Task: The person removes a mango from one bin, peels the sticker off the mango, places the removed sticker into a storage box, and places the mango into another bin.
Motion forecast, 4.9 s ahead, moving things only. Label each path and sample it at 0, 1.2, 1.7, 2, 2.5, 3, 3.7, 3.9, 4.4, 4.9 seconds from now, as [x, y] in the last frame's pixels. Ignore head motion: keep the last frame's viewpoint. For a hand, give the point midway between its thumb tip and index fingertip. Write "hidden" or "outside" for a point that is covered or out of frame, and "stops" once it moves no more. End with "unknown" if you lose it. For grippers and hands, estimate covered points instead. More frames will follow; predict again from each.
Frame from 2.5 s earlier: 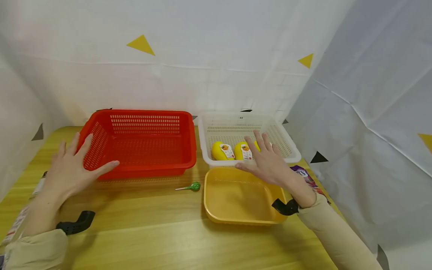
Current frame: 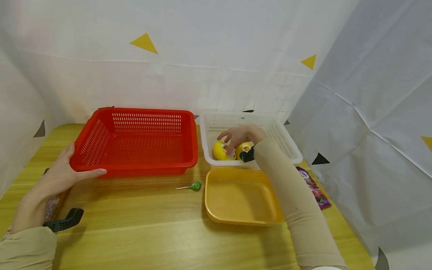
yellow mango: [223, 152] [222, 153] [221, 150] [221, 148] [223, 146] [224, 144] [226, 143] [227, 143] [228, 144] [224, 151]
white fruit sticker: [228, 151] [225, 149] [224, 146] [224, 144] [226, 141] [227, 139] [230, 138] [231, 138] [233, 140] [228, 150]
right hand: [226, 148] [225, 151] [224, 149] [224, 147] [224, 143] [225, 141] [227, 138] [228, 139] [230, 140] [225, 149]

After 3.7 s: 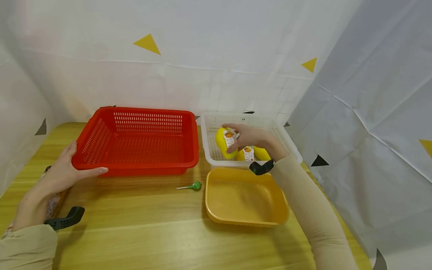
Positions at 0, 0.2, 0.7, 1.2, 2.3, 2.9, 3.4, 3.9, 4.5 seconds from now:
yellow mango: [227, 143] [227, 143] [229, 145] [225, 151] [198, 182] [182, 197] [174, 207] [171, 213] [172, 212]
white fruit sticker: [231, 139] [232, 139] [234, 141] [229, 150] [205, 181] [188, 196] [179, 206] [175, 211] [176, 210]
left hand: [99, 151] [99, 151] [99, 152] [99, 152] [100, 152] [100, 152] [92, 149] [107, 137] [163, 183]
right hand: [227, 139] [229, 140] [230, 141] [226, 149] [200, 178] [183, 193] [173, 204] [170, 209] [171, 208]

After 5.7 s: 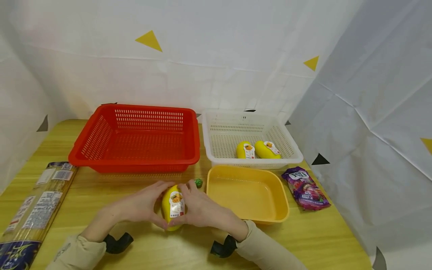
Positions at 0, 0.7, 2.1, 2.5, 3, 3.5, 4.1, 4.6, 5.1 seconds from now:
white fruit sticker: [177, 205] [177, 205] [176, 204] [179, 200] [184, 195] [192, 192] [207, 185] [216, 183] [221, 188]
right hand: [176, 205] [184, 194] [183, 194] [187, 190] [193, 190] [200, 188] [214, 182] [224, 181] [230, 186]

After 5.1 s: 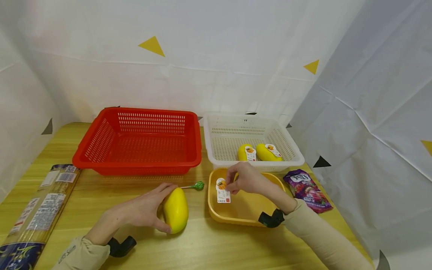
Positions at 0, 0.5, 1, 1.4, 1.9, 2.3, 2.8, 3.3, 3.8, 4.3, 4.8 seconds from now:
white fruit sticker: [223, 191] [223, 197] stops
right hand: [232, 189] [230, 195] [230, 194] [229, 196] [229, 199] [230, 199] [233, 198] [235, 197] [238, 196] [234, 195] [227, 194]

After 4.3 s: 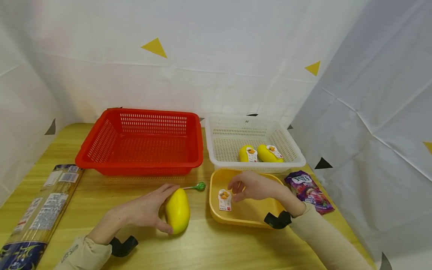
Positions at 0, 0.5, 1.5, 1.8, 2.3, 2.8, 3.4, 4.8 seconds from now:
left hand: [183, 207] [183, 207] [183, 208] [183, 209] [184, 209] [179, 204] [144, 170] [101, 147]
right hand: [236, 196] [228, 195] [200, 196] [189, 197] [183, 200] [183, 200] [182, 200] [176, 203]

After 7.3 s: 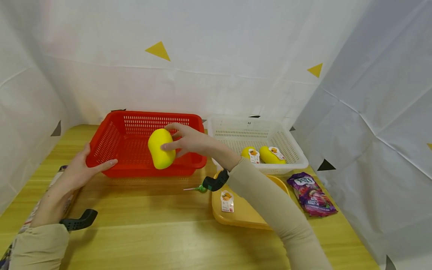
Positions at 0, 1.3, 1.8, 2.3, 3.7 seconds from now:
yellow mango: [161, 149] [165, 144] [169, 148] [171, 151] [167, 153]
right hand: [166, 139] [169, 135] [174, 141] [175, 144] [173, 145]

